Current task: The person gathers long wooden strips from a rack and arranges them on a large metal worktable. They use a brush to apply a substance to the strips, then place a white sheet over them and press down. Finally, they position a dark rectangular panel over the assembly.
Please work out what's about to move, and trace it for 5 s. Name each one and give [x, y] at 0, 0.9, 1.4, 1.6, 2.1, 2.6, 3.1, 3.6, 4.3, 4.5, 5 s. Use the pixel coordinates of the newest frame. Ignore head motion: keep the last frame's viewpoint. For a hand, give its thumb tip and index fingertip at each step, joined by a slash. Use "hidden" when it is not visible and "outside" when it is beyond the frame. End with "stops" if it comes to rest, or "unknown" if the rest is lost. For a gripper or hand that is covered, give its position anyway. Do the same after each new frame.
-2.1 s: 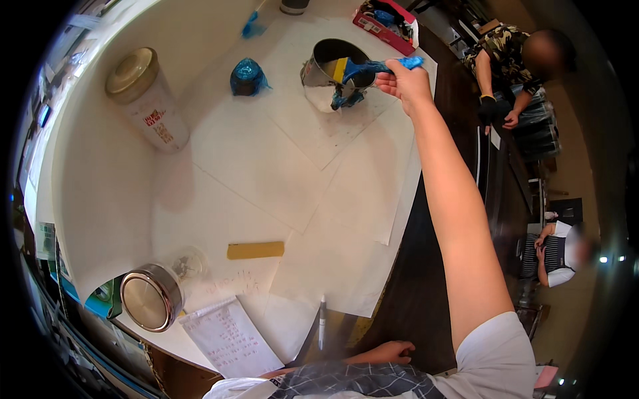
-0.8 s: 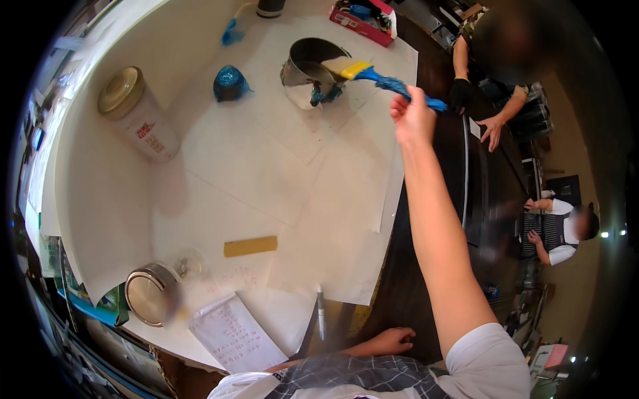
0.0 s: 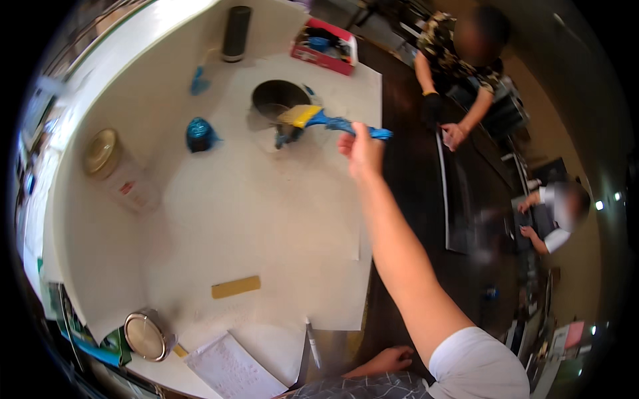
blue-handled paintbrush: [329, 122] [351, 144] [356, 130] [319, 135] [455, 284] [478, 366] [485, 349] [500, 321] [521, 304] [511, 317] [526, 301]
left hand: [410, 361]/[413, 350] [410, 364]/[416, 351] [403, 359]/[406, 350] [401, 357]/[398, 352] [382, 344]/[375, 345] [461, 358]/[466, 352] [475, 330]/[484, 315] stops
right hand: [363, 123]/[356, 130] [374, 144]/[368, 150] [368, 136]/[364, 135] [327, 155]/[328, 146] [463, 299]/[459, 293] [474, 379]/[473, 377] [484, 360]/[483, 358] [501, 329]/[498, 329] [519, 314]/[521, 310] [508, 325]/[512, 321] [526, 304]/[527, 303]

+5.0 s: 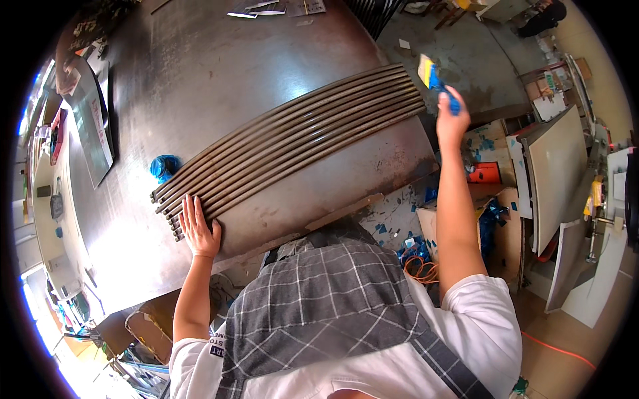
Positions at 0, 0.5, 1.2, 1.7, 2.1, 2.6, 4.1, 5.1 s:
blue-handled paintbrush: [437, 84] [353, 107] [274, 154] [273, 152] [266, 139] [253, 145] [347, 173] [422, 137]
left hand: [213, 221]/[195, 196] [212, 225]/[194, 201] [215, 222]/[196, 198] [218, 221]/[195, 198] [221, 219]/[196, 197] [222, 219]/[197, 196] [217, 219]/[193, 197] [205, 222]/[185, 205]
right hand: [444, 94]/[447, 89] [375, 108]/[372, 109] [306, 155]/[302, 147] [304, 148]/[303, 146] [292, 140]/[292, 137] [276, 149]/[276, 146] [363, 189]/[358, 187] [449, 145]/[444, 143]

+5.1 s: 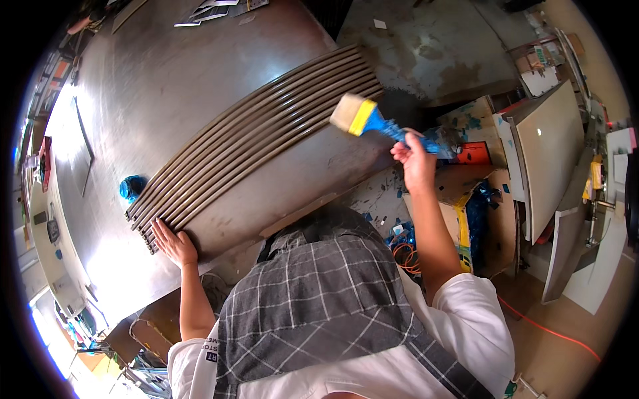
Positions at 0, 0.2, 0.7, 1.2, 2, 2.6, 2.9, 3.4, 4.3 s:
blue-handled paintbrush: [385, 126] [428, 111] [304, 141] [366, 64] [326, 70] [277, 91] [351, 52] [248, 140] [400, 73]
right hand: [417, 132]/[412, 131] [441, 124]/[438, 121] [332, 152]/[329, 137] [376, 81]/[378, 69] [340, 88]/[335, 74] [306, 92]/[294, 80] [368, 53]/[360, 43] [272, 142]/[255, 130] [410, 84]/[413, 76]

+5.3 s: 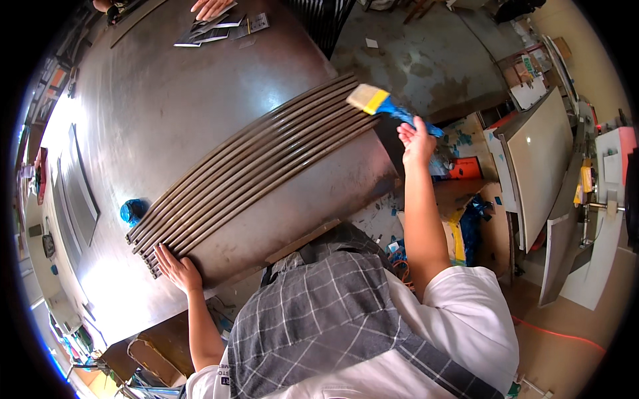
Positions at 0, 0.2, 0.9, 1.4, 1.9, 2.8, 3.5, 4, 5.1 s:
blue-handled paintbrush: [391, 109] [375, 98] [395, 75] [384, 126] [325, 180] [382, 125] [300, 202] [335, 163] [183, 244]
right hand: [415, 116]/[409, 120] [400, 108]/[394, 113] [401, 87]/[404, 82] [409, 133]/[405, 132] [352, 191]/[350, 179] [391, 142]/[395, 131] [326, 219]/[319, 220] [347, 187]/[351, 175] [201, 251]/[186, 241]

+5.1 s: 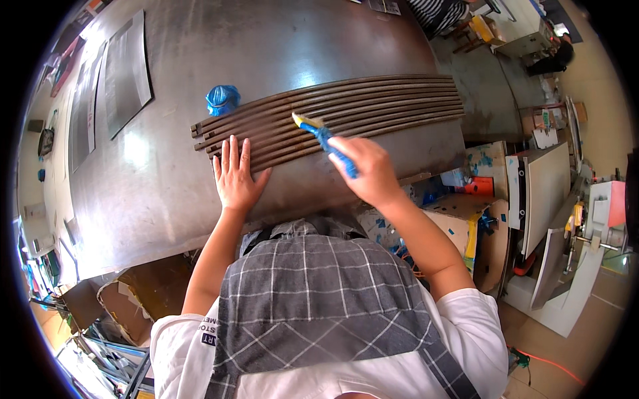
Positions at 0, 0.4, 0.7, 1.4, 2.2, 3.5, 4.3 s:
blue-handled paintbrush: [323, 138] [307, 129] [346, 94] [324, 134] [377, 141] [261, 93] [43, 172]
right hand: [341, 152]/[337, 134] [327, 141]/[317, 129] [376, 94]/[373, 96] [348, 144]/[348, 134] [408, 148]/[402, 151] [285, 103]/[282, 88] [46, 174]/[43, 171]

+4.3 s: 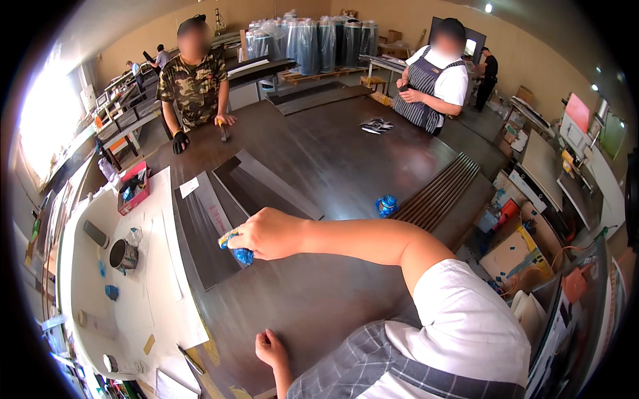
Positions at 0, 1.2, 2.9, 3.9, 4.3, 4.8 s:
blue-handled paintbrush: [236, 247] [158, 217] [115, 234] [115, 234] [115, 234] hidden
left hand: [267, 330]/[269, 337] [278, 308]/[278, 312] [283, 308]/[282, 311] [275, 305]/[273, 306] [302, 289]/[297, 289] [317, 253]/[310, 250]
right hand: [248, 249]/[239, 245] [162, 217]/[163, 212] [167, 184]/[166, 178] [355, 320]/[349, 299] [364, 302]/[361, 293] [379, 274]/[378, 269]

